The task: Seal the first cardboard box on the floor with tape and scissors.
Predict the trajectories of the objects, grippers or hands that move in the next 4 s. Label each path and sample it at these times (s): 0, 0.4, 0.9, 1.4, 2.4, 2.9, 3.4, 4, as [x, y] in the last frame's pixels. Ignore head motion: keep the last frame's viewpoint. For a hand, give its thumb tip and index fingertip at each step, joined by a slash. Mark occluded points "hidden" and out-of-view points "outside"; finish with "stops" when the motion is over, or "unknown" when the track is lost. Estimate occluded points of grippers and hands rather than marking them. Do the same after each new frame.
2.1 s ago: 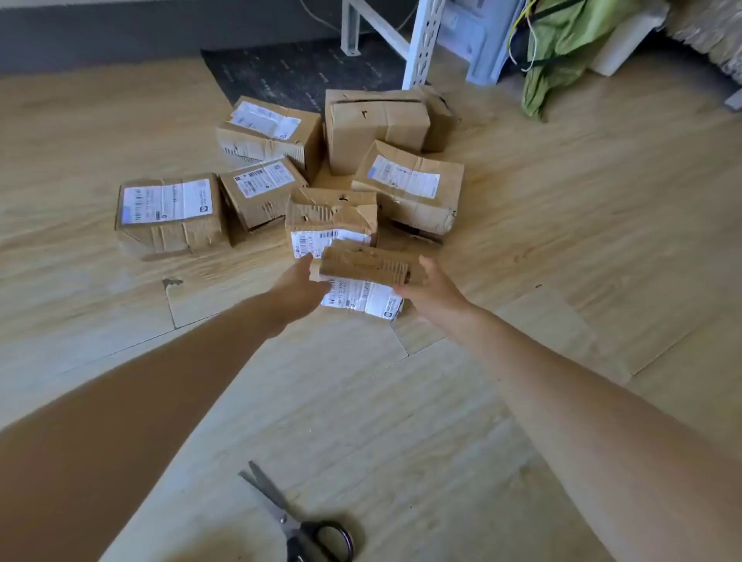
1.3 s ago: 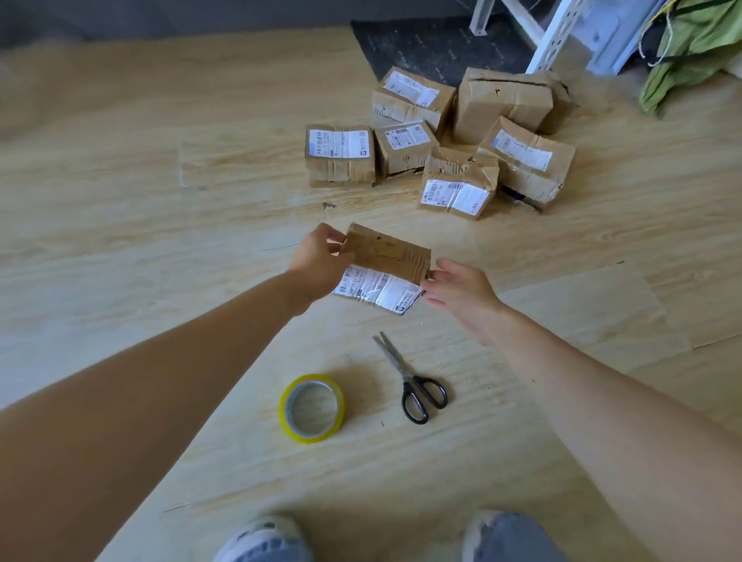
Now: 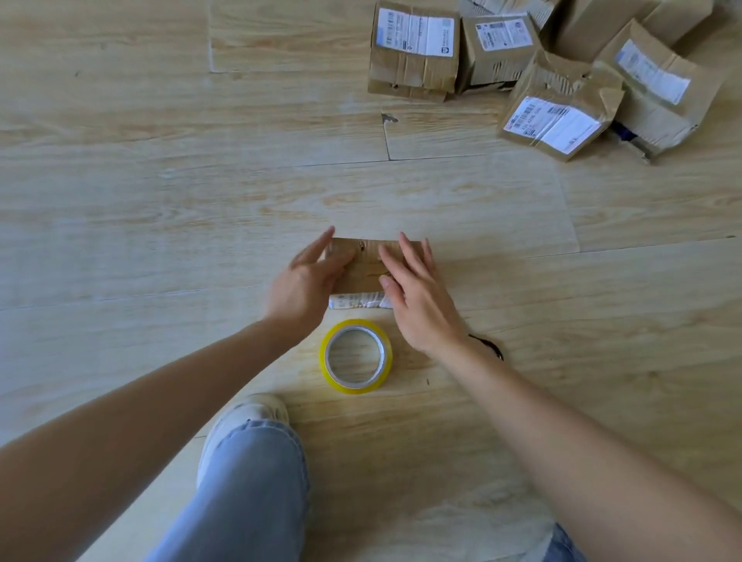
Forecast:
yellow roll of clear tape: [356, 356] [356, 356] [358, 355] [358, 351] [322, 331] [278, 313] [264, 286] [249, 266]
left hand: [338, 266]/[352, 244] [347, 293]/[360, 252] [363, 403]/[351, 373] [351, 380]/[344, 374] [325, 368]/[321, 357] [296, 299]/[260, 319] [290, 263]/[247, 283] [300, 239]/[266, 258]
right hand: [386, 276]/[382, 245] [382, 286]/[375, 251] [403, 292]/[407, 242] [401, 293]/[392, 271] [361, 290]/[361, 296] [357, 276]/[356, 272] [431, 236]/[431, 232] [463, 236]/[467, 237]

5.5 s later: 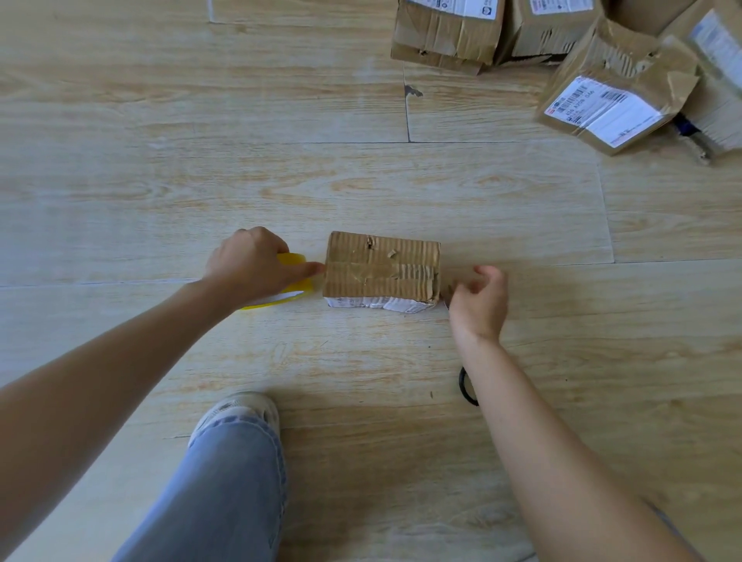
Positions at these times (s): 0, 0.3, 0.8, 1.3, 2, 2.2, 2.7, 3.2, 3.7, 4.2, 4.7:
yellow roll of clear tape: [276, 283] [274, 283] [258, 292] [255, 297] [259, 302] [259, 302] [259, 307] [255, 308] [244, 313] [248, 305] [245, 302]
black-handled scissors: [467, 371] [467, 371] [467, 371] [470, 351] [389, 419] [336, 395] [319, 349] [327, 345] [340, 356] [353, 363] [352, 360]
left hand: [321, 259]/[277, 276] [320, 262]/[277, 277] [309, 273]/[308, 275] [311, 280]/[301, 272] [292, 279]/[300, 275] [294, 281]/[300, 275] [292, 276]/[300, 281] [341, 269]/[285, 283] [325, 265]/[277, 288] [276, 268]/[282, 272] [263, 277]/[276, 268]
right hand: [462, 279]/[476, 265] [319, 301]/[325, 249] [397, 299]/[407, 249] [474, 366]/[492, 361] [364, 445]/[391, 429] [320, 403]/[335, 412] [303, 354]/[332, 379] [305, 352]/[337, 375] [307, 367]/[344, 390] [371, 381]/[377, 366] [328, 262]/[344, 248]

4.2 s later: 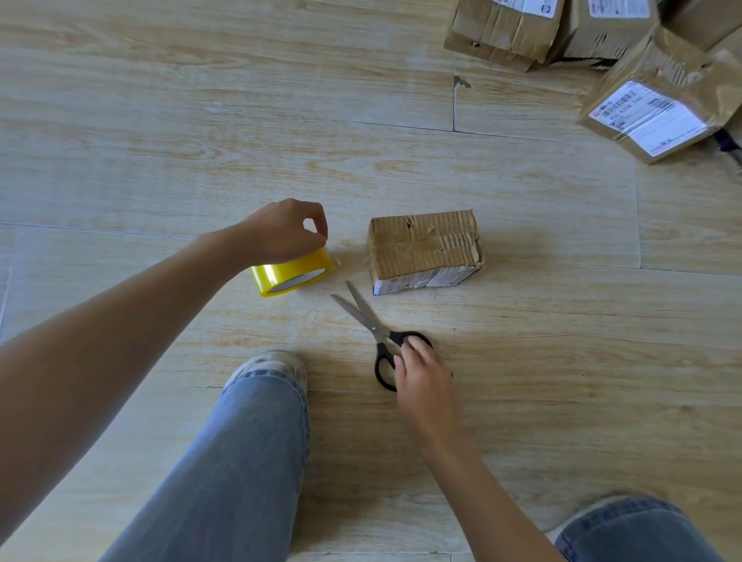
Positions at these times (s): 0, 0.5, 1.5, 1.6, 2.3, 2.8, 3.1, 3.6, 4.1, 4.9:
yellow roll of clear tape: [292, 268] [293, 262] [334, 257] [323, 250] [322, 244] [305, 249] [301, 254] [304, 248] [303, 255] [311, 260]
left hand: [322, 235]/[327, 239] [311, 241]/[326, 233] [348, 261]/[341, 241] [353, 248]/[325, 251] [359, 211]/[331, 236] [361, 225]/[318, 242] [355, 230]/[315, 245] [359, 227]/[314, 243] [359, 235]/[312, 249] [356, 235]/[349, 240]
right hand: [398, 353]/[403, 342] [374, 234]/[389, 223] [380, 222]/[376, 234] [391, 220]/[385, 234] [468, 201]/[465, 215] [472, 209]/[469, 221] [466, 208]/[466, 220] [463, 216]/[512, 184] [391, 273]/[411, 216] [400, 367]/[411, 348]

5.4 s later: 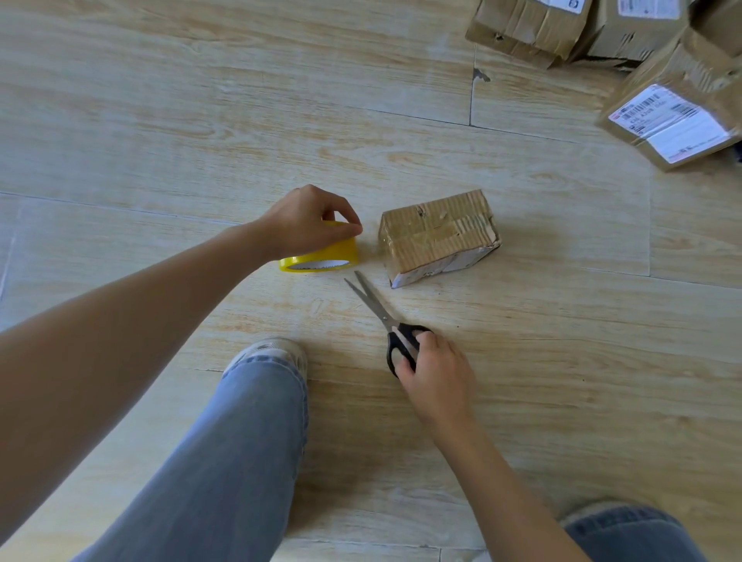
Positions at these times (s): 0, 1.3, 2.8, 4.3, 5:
small cardboard box with white label: [437, 236] [437, 236] [441, 231] [458, 229] [455, 232]
yellow roll of clear tape: [318, 248] [304, 229] [309, 247] stops
black-handled scissors: [392, 324] [383, 300] [419, 317] stops
left hand: [359, 225]/[362, 228] [344, 218]/[339, 213] [344, 287]/[355, 249] [417, 205]/[403, 181] [408, 197]/[399, 193]
right hand: [396, 346]/[412, 336] [363, 309]/[390, 332] [384, 235]/[402, 211] [462, 200]/[514, 211] [488, 218]/[493, 220]

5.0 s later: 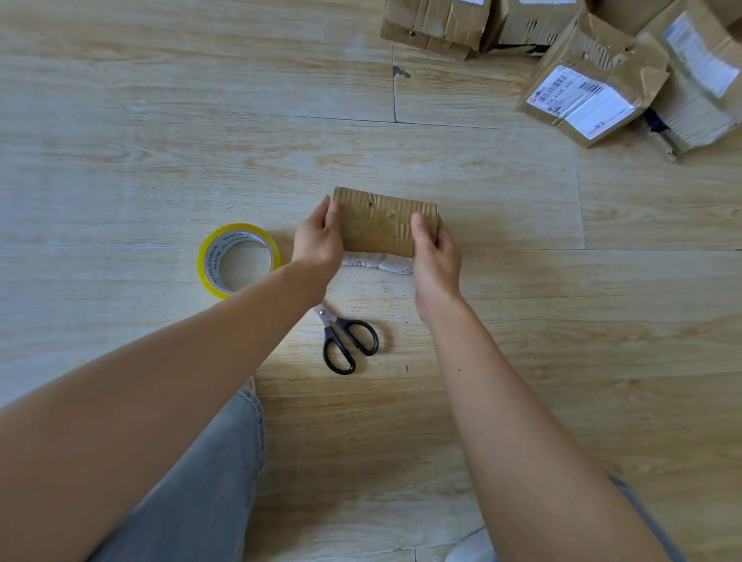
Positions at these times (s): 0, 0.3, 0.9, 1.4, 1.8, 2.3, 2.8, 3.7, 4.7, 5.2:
yellow roll of clear tape: [239, 261] [239, 261] [239, 261] [243, 257] [256, 251] [260, 254] [260, 225] [257, 197] [275, 219] [272, 225]
left hand: [334, 200]/[330, 196] [340, 202]/[337, 219] [323, 182]/[326, 174] [265, 285]/[256, 277] [278, 273]/[247, 277] [288, 244]/[254, 262] [317, 223]/[260, 228] [317, 185]/[282, 186] [327, 203]/[297, 208] [325, 195]/[291, 212]
right hand: [416, 211]/[426, 212] [450, 223]/[429, 237] [443, 217]/[457, 207] [281, 297]/[292, 251] [297, 257]/[295, 248] [344, 218]/[340, 216] [444, 205]/[442, 203] [460, 216]/[464, 221] [447, 230]/[443, 232] [438, 224]/[446, 235]

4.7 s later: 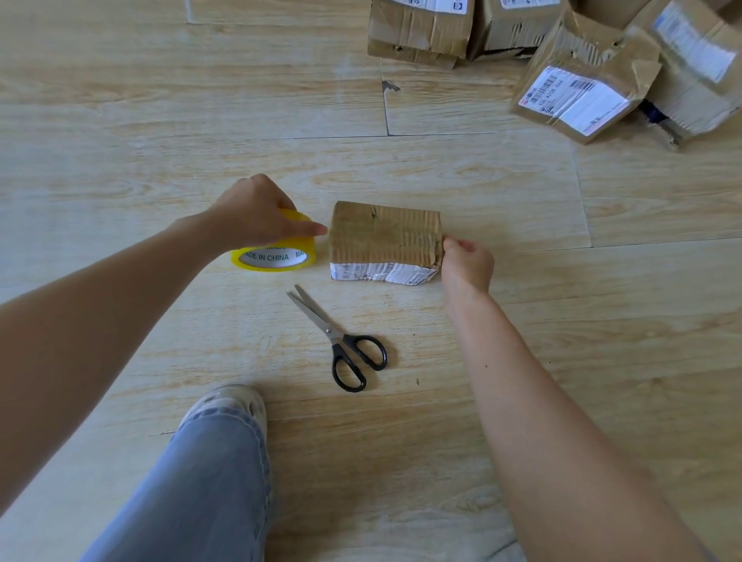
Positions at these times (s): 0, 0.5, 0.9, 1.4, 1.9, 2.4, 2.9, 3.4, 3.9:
small cardboard box with white label: [385, 242] [385, 242] [385, 242] [385, 242] [384, 230] [350, 230] [360, 238] [377, 248] [379, 251]
yellow roll of clear tape: [274, 242] [272, 248] [274, 251] [277, 255] [287, 243] [228, 227] [230, 212] [271, 241] [304, 249]
left hand: [325, 222]/[295, 229] [322, 214]/[290, 233] [326, 218]/[290, 238] [327, 218]/[295, 239] [296, 242]/[283, 244] [275, 213]/[225, 221] [281, 198]/[233, 206] [319, 227]/[291, 233] [354, 240]/[322, 243]
right hand: [447, 239]/[443, 241] [438, 234]/[447, 243] [321, 269]/[336, 215] [394, 269]/[439, 211] [339, 268]/[342, 198] [345, 261]/[370, 188] [361, 272]/[392, 193] [384, 290]/[408, 212] [352, 300]/[373, 173]

